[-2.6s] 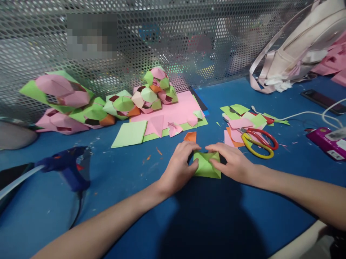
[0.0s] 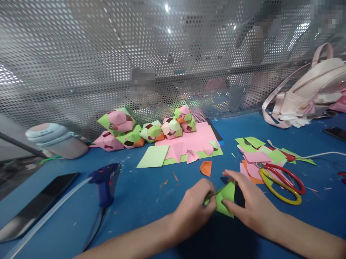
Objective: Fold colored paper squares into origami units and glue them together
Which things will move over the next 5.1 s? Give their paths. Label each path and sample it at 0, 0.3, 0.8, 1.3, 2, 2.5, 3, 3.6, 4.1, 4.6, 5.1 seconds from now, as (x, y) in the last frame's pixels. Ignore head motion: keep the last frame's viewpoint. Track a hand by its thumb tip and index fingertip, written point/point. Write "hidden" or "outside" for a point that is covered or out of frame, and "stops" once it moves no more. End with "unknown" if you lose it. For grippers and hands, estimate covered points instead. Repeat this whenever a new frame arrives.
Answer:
bright green origami paper: (224, 199) (224, 196) (223, 192) (222, 195) (221, 198) (223, 198) (220, 198) (220, 203) (221, 203) (219, 182) (220, 191)
left hand: (211, 196)/(214, 200) (215, 195)/(213, 184) (213, 192)/(211, 180) (210, 191)/(213, 181) (211, 194)/(217, 188) (212, 192)/(215, 188) (209, 194)/(216, 186) (207, 196)/(217, 194) (209, 197)/(216, 197) (209, 181)/(202, 166) (214, 195)/(217, 188)
right hand: (228, 196)/(225, 174) (235, 190)/(224, 169) (233, 182)/(227, 167) (231, 185)/(225, 170) (230, 193)/(220, 178) (230, 192)/(222, 171) (231, 193)/(218, 181) (229, 196)/(217, 186) (232, 195)/(222, 191) (229, 188)/(225, 180) (227, 190)/(223, 179)

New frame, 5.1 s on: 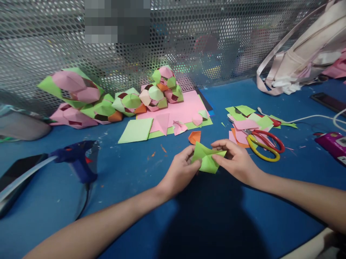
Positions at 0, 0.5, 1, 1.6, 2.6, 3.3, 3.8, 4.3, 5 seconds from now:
bright green origami paper: (208, 158) (208, 157) (204, 158) (212, 170) (209, 172) (209, 172) (208, 172) (207, 169) (209, 169)
left hand: (202, 161)/(205, 155) (205, 159)/(205, 151) (199, 150)/(202, 151) (210, 162)/(212, 160) (210, 161)/(211, 164) (204, 163)/(211, 163) (210, 164)/(210, 162) (206, 162)/(208, 163) (207, 161)/(207, 162)
right hand: (215, 156)/(212, 146) (214, 156)/(210, 149) (215, 154)/(213, 146) (215, 158)/(215, 148) (215, 163)/(210, 156) (218, 164)/(211, 167) (218, 168)/(209, 169) (214, 165)/(211, 165) (213, 160)/(211, 163)

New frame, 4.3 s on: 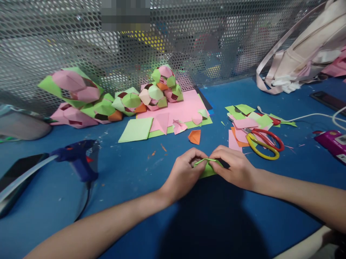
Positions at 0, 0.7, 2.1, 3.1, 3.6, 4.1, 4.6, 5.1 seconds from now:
bright green origami paper: (207, 168) (208, 167) (209, 174) (206, 179) (201, 163) (201, 158) (202, 161) (201, 164)
left hand: (206, 160)/(207, 161) (207, 160)/(207, 160) (205, 167)/(206, 173) (201, 169)/(203, 170) (198, 158)/(201, 156) (197, 155)/(194, 154) (200, 155)/(194, 154) (203, 159)/(201, 154)
right hand: (213, 163)/(210, 164) (212, 158)/(211, 161) (214, 167)/(211, 171) (212, 168)/(207, 170) (206, 163)/(204, 150) (207, 156)/(208, 155) (203, 158)/(202, 155) (206, 153)/(202, 154)

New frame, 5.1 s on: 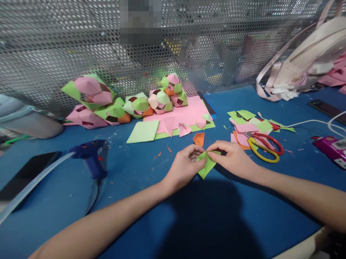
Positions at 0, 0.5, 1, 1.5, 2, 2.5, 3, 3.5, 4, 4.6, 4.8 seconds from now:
left hand: (208, 160)/(205, 155) (206, 153)/(211, 154) (208, 155)/(211, 158) (208, 158)/(211, 163) (206, 161)/(209, 163) (206, 159)/(210, 160) (206, 159)/(209, 160) (204, 155)/(201, 156) stops
right hand: (211, 154)/(207, 155) (212, 152)/(210, 154) (212, 153)/(209, 156) (212, 155)/(211, 160) (213, 155)/(211, 162) (213, 154)/(211, 160) (212, 155)/(210, 161) (210, 157)/(214, 155) (213, 155)/(210, 157) (212, 155)/(209, 157) (212, 152)/(212, 154)

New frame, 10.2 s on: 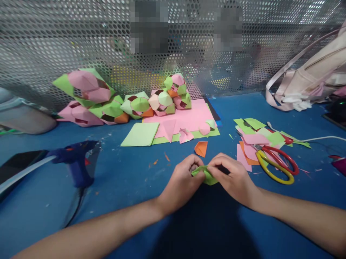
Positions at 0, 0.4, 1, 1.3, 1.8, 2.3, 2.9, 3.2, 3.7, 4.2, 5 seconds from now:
bright green origami paper: (206, 175) (206, 169) (207, 167) (206, 169) (204, 174) (206, 175) (207, 174) (209, 171) (205, 174) stops
left hand: (201, 172)/(202, 170) (200, 169)/(199, 166) (205, 167)/(200, 166) (205, 171)/(200, 168) (206, 172)/(202, 170) (209, 172)/(203, 171) (212, 170)/(204, 172) (211, 168)/(203, 170) (210, 169)/(205, 171) (205, 167)/(204, 169) (207, 166)/(207, 168)
right hand: (211, 169)/(210, 171) (211, 168)/(209, 162) (210, 172)/(208, 162) (210, 173)/(208, 163) (214, 171)/(214, 174) (215, 174)/(212, 176) (216, 171)/(216, 174) (225, 155)/(213, 157) (209, 168)/(207, 169) (210, 166)/(208, 168) (211, 168)/(210, 171)

